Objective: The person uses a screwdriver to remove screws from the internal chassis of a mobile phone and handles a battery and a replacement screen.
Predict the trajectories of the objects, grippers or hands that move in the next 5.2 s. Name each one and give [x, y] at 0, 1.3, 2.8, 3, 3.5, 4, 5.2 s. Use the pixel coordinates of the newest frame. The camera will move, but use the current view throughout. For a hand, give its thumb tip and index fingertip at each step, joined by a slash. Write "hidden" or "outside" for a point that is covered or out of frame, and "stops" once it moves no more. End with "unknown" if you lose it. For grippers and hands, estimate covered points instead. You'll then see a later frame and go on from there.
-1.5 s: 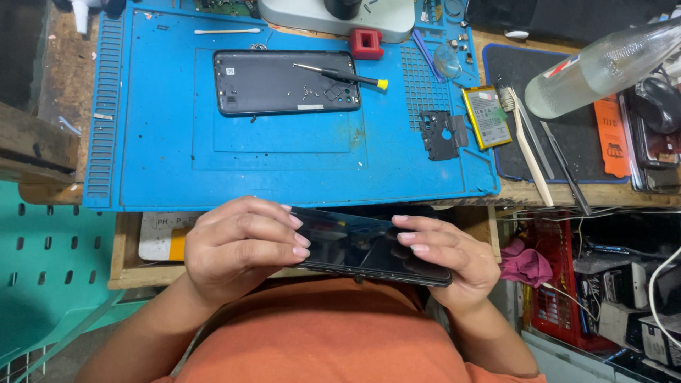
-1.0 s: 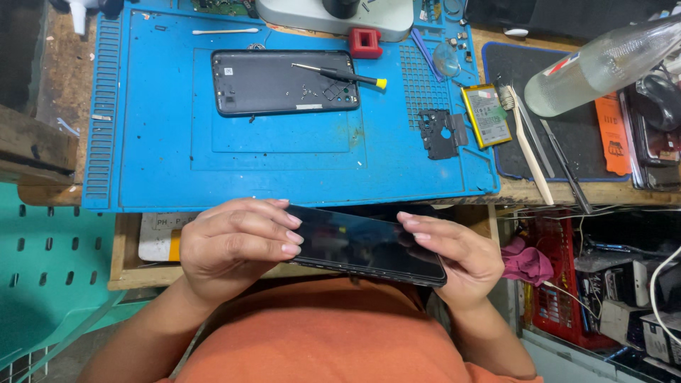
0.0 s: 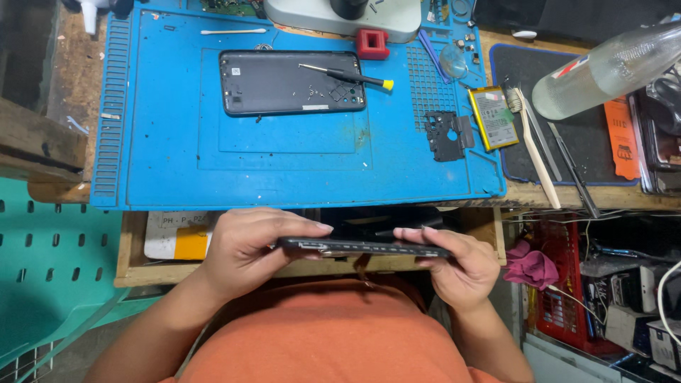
opened phone chassis with screen: [364, 247] [359, 258] [365, 258] [363, 259] [358, 248] [355, 253] [324, 205]
left hand: [310, 250]/[320, 229] [331, 267]/[333, 250] [328, 267]/[337, 250] [325, 266]/[338, 250] [315, 257]/[326, 237] [325, 262]/[333, 244] [276, 191]/[280, 178]
right hand: [421, 254]/[426, 227] [390, 252]/[381, 241] [388, 234]/[383, 240] [397, 240]/[388, 244] [427, 214]/[419, 210] [377, 245]/[361, 236] [440, 255]/[443, 231]

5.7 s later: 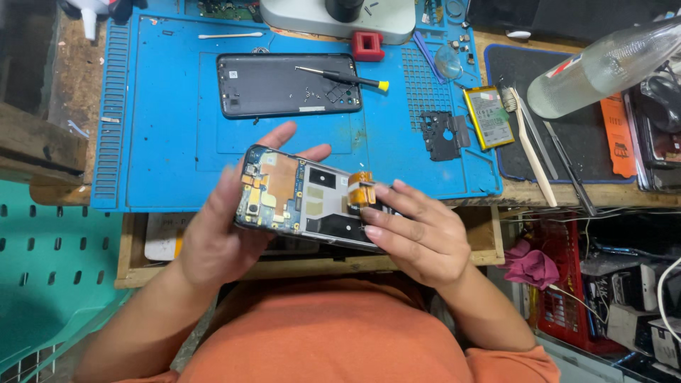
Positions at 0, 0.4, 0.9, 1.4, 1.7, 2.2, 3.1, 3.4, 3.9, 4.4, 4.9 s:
opened phone chassis with screen: [317, 202] [309, 194] [324, 258] [335, 259] [335, 258] [336, 255] [349, 238] [356, 240] [360, 246] [358, 246] [348, 243]
left hand: [226, 171]/[291, 131] [315, 215]/[278, 121] [289, 247]/[339, 182] [331, 258]/[360, 227] [326, 256]/[358, 216] [339, 257]/[358, 214] [341, 257]/[343, 230] [336, 251]/[347, 224] [342, 253]/[360, 209] [342, 247]/[350, 203] [333, 231]/[348, 197]
right hand: [378, 230]/[372, 226] [347, 246]/[358, 228] [352, 274]/[364, 237] [344, 250]/[352, 238] [348, 255]/[355, 243] [354, 248]/[383, 226] [357, 250]/[394, 225] [362, 249]/[415, 221] [362, 256]/[385, 203] [362, 249]/[381, 209] [363, 244]/[375, 185]

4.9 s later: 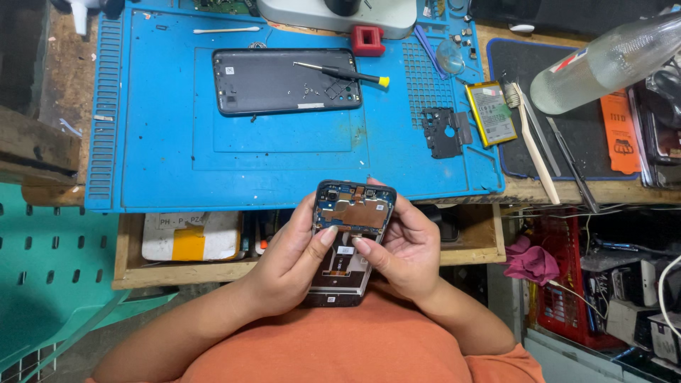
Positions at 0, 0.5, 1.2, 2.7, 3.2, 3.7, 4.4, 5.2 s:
opened phone chassis with screen: [347, 242] [350, 236] [358, 245] [350, 236] [336, 233] [332, 226] [334, 167] [331, 163]
left hand: [331, 230]/[347, 194] [345, 242]/[347, 198] [343, 251]/[349, 230] [341, 239]/[342, 205] [330, 218]/[334, 192] [337, 238]/[317, 167] [304, 215]/[283, 111] [304, 204]/[290, 128]
right hand: [361, 243]/[375, 183] [364, 238]/[378, 190] [360, 250]/[379, 215] [365, 240]/[367, 215] [376, 235]/[374, 191] [391, 239]/[382, 211] [369, 144]/[348, 129] [465, 114]/[473, 141]

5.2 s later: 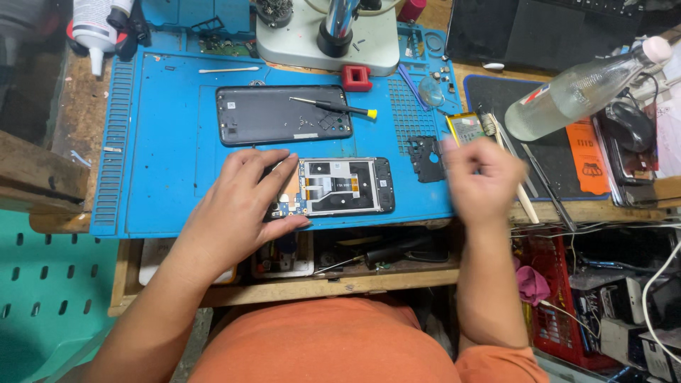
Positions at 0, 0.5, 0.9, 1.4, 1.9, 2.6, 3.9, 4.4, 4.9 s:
flat metal pry tool: [518, 162] [517, 151] [532, 147] [515, 149] [390, 190] [397, 184] [367, 175] [369, 182] [367, 182]
left hand: [306, 225]/[292, 156] [306, 221]/[292, 156] [305, 220]/[291, 155] [306, 220]/[292, 155] [305, 220]/[290, 158] [307, 220]/[295, 158] [307, 220]/[305, 180] stops
right hand: [447, 140]/[456, 164] [516, 156]/[522, 140] [533, 153]/[534, 142] [503, 154]/[519, 150] [401, 204]/[399, 197] [429, 199]/[393, 182] [389, 187]/[356, 180] [399, 195]/[365, 185] [388, 194]/[358, 187]

